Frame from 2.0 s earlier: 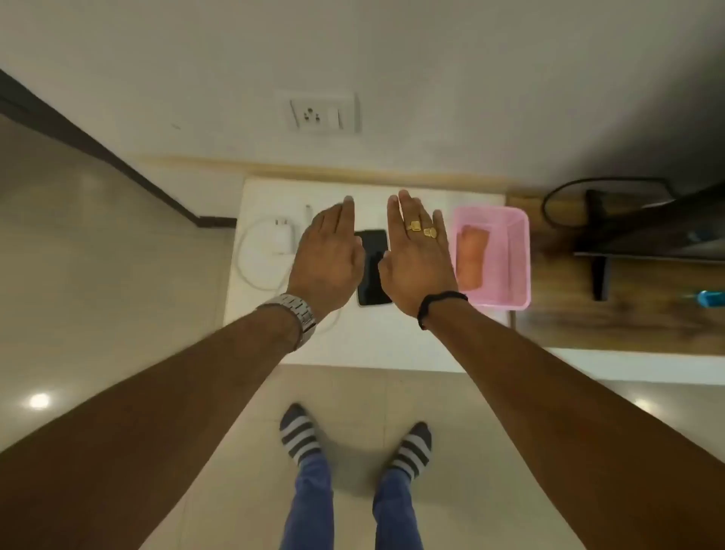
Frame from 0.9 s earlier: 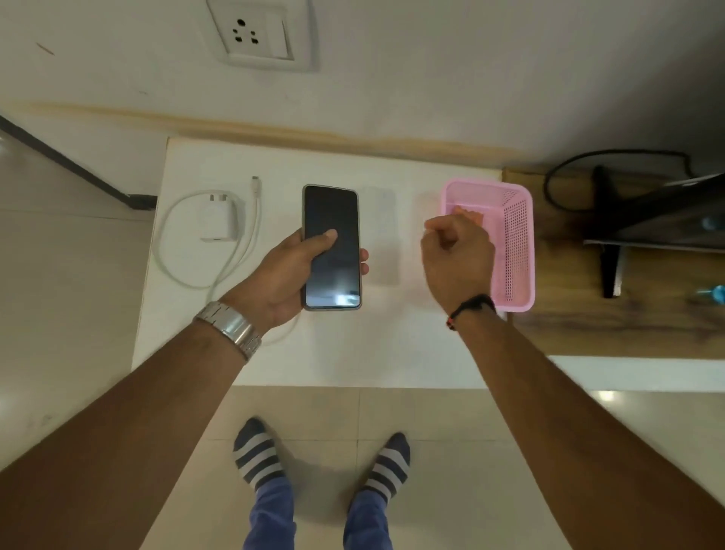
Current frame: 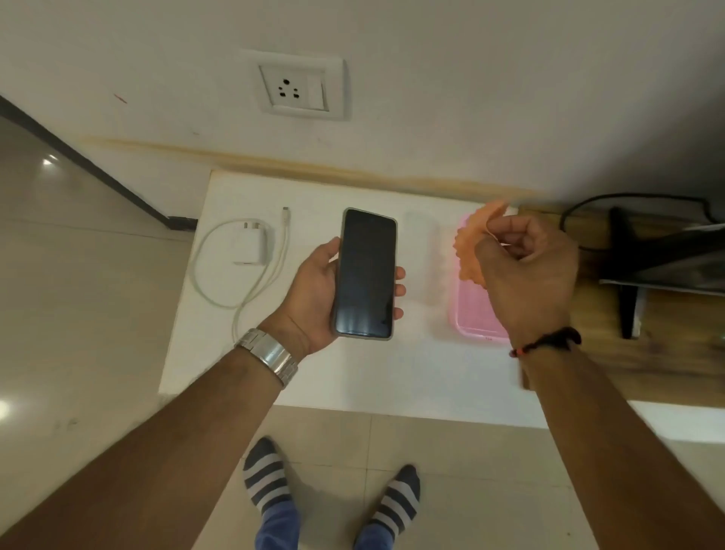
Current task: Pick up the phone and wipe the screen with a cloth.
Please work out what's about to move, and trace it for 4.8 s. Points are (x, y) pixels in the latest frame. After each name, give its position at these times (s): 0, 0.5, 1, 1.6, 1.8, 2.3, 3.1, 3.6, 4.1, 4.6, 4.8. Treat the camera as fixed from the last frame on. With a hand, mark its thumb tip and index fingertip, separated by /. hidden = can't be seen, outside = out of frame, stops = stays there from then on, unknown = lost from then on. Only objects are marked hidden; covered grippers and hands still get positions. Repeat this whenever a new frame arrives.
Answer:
black smartphone: (366, 273) (402, 215) (376, 294) (372, 308) (387, 296) (371, 281) (391, 231) (408, 212) (402, 200) (399, 230) (408, 235)
orange cloth: (472, 242) (368, 258) (390, 255) (376, 252) (401, 230) (405, 243) (405, 309) (462, 294) (447, 295) (480, 337) (480, 348)
left hand: (344, 243)/(390, 257) (347, 240)/(396, 244) (364, 250)/(409, 263) (357, 253)/(395, 270) (361, 260)/(406, 272) (349, 241)/(396, 252) (355, 220)/(410, 227) (367, 222)/(421, 231) (369, 214)/(420, 219) (367, 212)/(427, 215) (375, 214)/(435, 217)
right hand: (480, 228)/(481, 231) (402, 276)/(394, 247) (409, 284)/(404, 280) (396, 278)/(387, 267) (404, 230)/(397, 230) (405, 242)/(399, 237) (385, 331)/(357, 305) (408, 288)/(396, 292) (397, 272)/(380, 263) (442, 336)/(412, 313) (438, 328)/(408, 308)

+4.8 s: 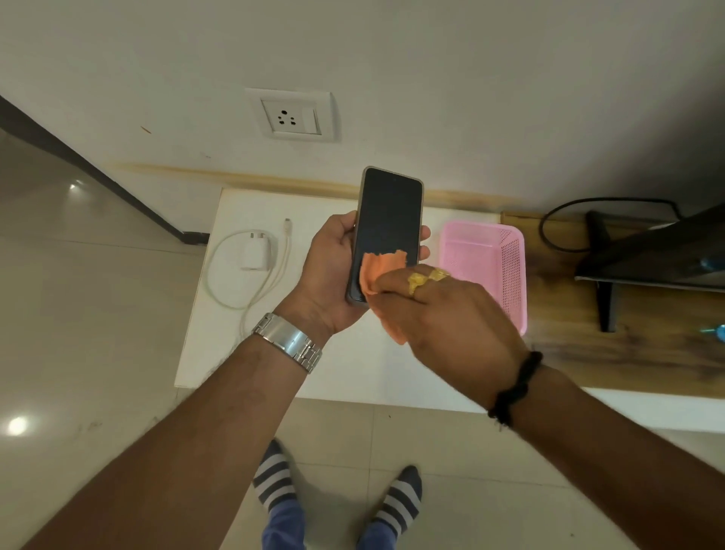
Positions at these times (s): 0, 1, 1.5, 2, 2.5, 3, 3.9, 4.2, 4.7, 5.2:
black smartphone: (386, 236) (395, 210) (380, 299) (379, 267) (362, 265) (375, 260) (369, 309) (389, 236) (356, 272) (375, 252)
orange cloth: (379, 281) (366, 256) (376, 234) (396, 226) (385, 249) (399, 227) (362, 252) (346, 270) (371, 252) (348, 303)
left hand: (358, 218)/(409, 220) (367, 231)/(401, 240) (374, 241)/(409, 252) (354, 223)/(406, 237) (344, 225)/(391, 236) (353, 221)/(397, 233) (318, 221)/(401, 252) (296, 216)/(390, 244) (291, 211)/(390, 233) (297, 212)/(395, 238)
right hand: (410, 312)/(384, 296) (376, 276)/(368, 275) (389, 243)/(371, 230) (415, 240)/(401, 231) (414, 285)/(390, 281) (426, 234)/(409, 233) (376, 273)/(362, 257) (360, 304)/(341, 291) (380, 265)/(368, 261) (374, 358)/(353, 332)

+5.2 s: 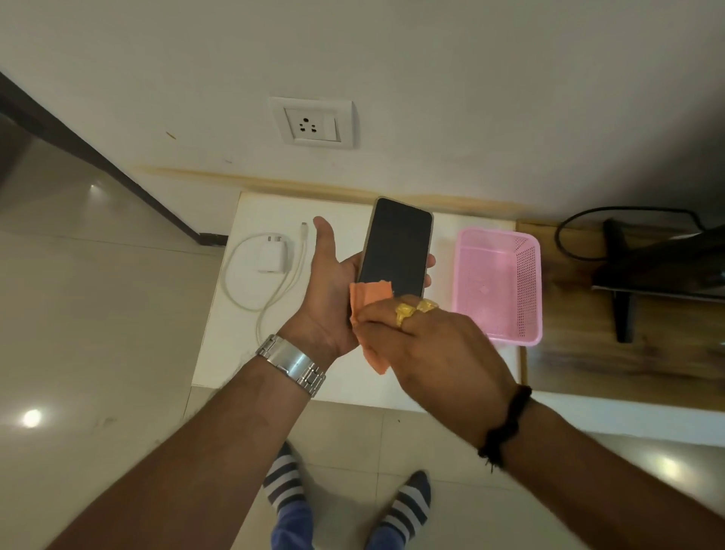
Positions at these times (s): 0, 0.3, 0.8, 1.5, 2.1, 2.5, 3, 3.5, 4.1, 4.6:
black smartphone: (394, 259) (398, 246) (395, 285) (390, 308) (383, 318) (390, 255) (381, 272) (375, 295) (377, 268) (377, 275)
orange cloth: (367, 308) (382, 287) (420, 237) (395, 252) (380, 262) (366, 282) (371, 310) (383, 250) (397, 267) (378, 352)
left hand: (319, 218)/(413, 245) (325, 214)/(416, 240) (331, 222)/(419, 255) (328, 220)/(427, 254) (321, 225)/(422, 255) (305, 221)/(409, 252) (333, 230)/(398, 257) (333, 224)/(406, 251) (333, 222)/(396, 251) (372, 262)/(383, 267)
right hand: (392, 364)/(372, 338) (400, 327)/(382, 313) (437, 248)/(426, 248) (395, 271)/(385, 267) (393, 303)/(376, 294) (375, 312)/(360, 314) (380, 364)/(364, 333) (387, 277)/(378, 273) (416, 295)/(396, 293) (380, 355)/(373, 343)

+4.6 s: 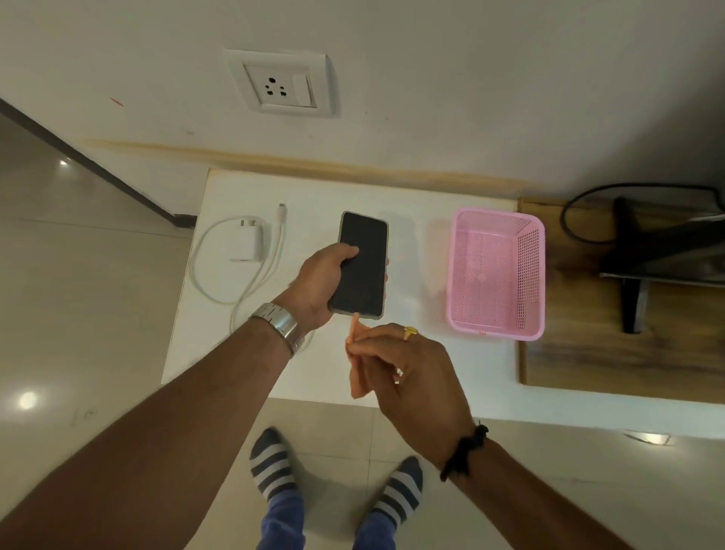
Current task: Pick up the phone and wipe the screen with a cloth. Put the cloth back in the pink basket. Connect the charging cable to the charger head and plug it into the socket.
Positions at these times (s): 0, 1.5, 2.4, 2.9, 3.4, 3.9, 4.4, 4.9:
orange cloth: (358, 361) (403, 292) (416, 280) (410, 281) (404, 270) (342, 277) stops
white charger head: (245, 243) (245, 243) (245, 243) (245, 243) (245, 243) (245, 243) (253, 228) (198, 243)
white charging cable: (191, 272) (191, 272) (191, 272) (191, 272) (191, 272) (191, 272) (191, 272) (207, 311)
left hand: (355, 250)/(369, 255) (404, 257)/(402, 278) (410, 247)/(416, 224) (425, 263)/(428, 267) (369, 200)/(378, 201) (218, 245)/(215, 252) (266, 241)/(238, 226) (186, 216)/(205, 224)
right hand: (361, 362)/(355, 346) (388, 311)/(398, 283) (410, 308)/(409, 325) (408, 297)/(405, 291) (406, 296)/(400, 292) (352, 303)/(347, 306) (297, 282)/(299, 279) (279, 288)/(287, 283)

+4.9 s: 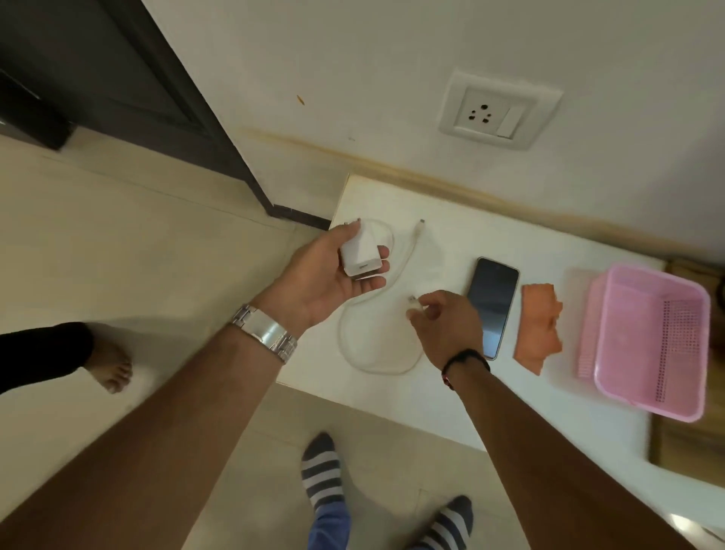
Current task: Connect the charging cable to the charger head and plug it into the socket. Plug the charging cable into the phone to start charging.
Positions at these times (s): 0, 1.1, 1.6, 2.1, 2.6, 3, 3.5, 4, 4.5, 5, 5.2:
white charger head: (360, 252) (403, 235) (428, 239) (475, 163) (473, 145) (475, 133) stops
white charging cable: (342, 318) (405, 330) (393, 344) (404, 299) (402, 290) (398, 280) (373, 259) (370, 231) (319, 270) (326, 310) (321, 310)
left hand: (362, 226)/(372, 235) (399, 219)/(407, 228) (426, 209)/(429, 227) (459, 174)/(450, 171) (457, 156)/(449, 157) (463, 136)/(453, 143) (358, 268)/(360, 273) (368, 296)/(363, 298) (381, 413)/(373, 418) (450, 337)/(455, 332) (457, 308)/(453, 312)
right hand: (415, 308)/(420, 304) (419, 253)/(419, 256) (438, 257)/(430, 247) (486, 178)/(488, 174) (480, 163)/(485, 160) (479, 143)/(486, 143) (454, 296)/(451, 296) (407, 269)/(399, 270) (435, 362)/(458, 381) (534, 342)/(517, 339) (521, 335)/(510, 337)

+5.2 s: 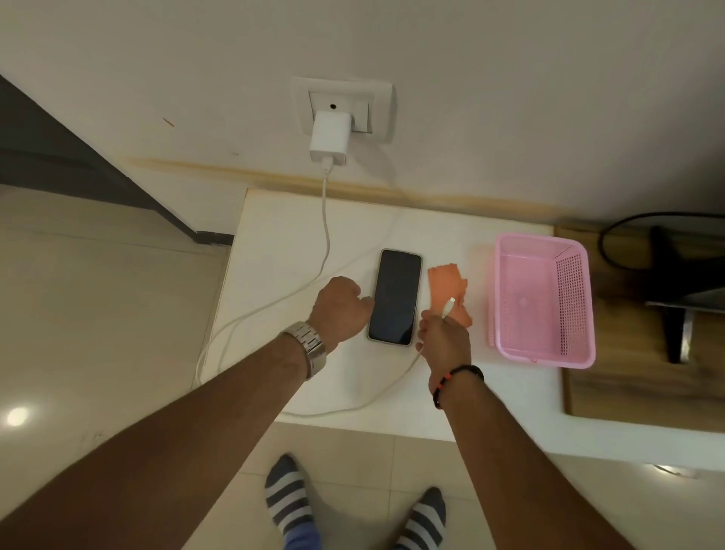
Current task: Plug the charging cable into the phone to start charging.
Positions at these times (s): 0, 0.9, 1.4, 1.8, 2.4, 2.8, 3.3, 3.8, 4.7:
black smartphone: (395, 297) (398, 274) (400, 271) (399, 263) (396, 266) (384, 290) (379, 299) stops
white charging cable: (224, 329) (332, 245) (332, 249) (331, 248) (331, 242) (326, 258) (322, 262) stops
left hand: (364, 303)/(361, 308) (395, 275)/(389, 282) (395, 270)/(390, 278) (394, 263)/(392, 272) (390, 269)/(390, 279) (372, 290)/(377, 304) (356, 301)/(357, 301) (353, 302)/(354, 304) (338, 306)/(336, 320)
right hand: (427, 318)/(418, 322) (422, 323)/(403, 331) (416, 320)/(399, 328) (411, 324)/(397, 333) (426, 321)/(413, 325) (408, 315)/(406, 299) (399, 313)/(404, 301) (398, 311)/(403, 303) (401, 320)/(404, 316)

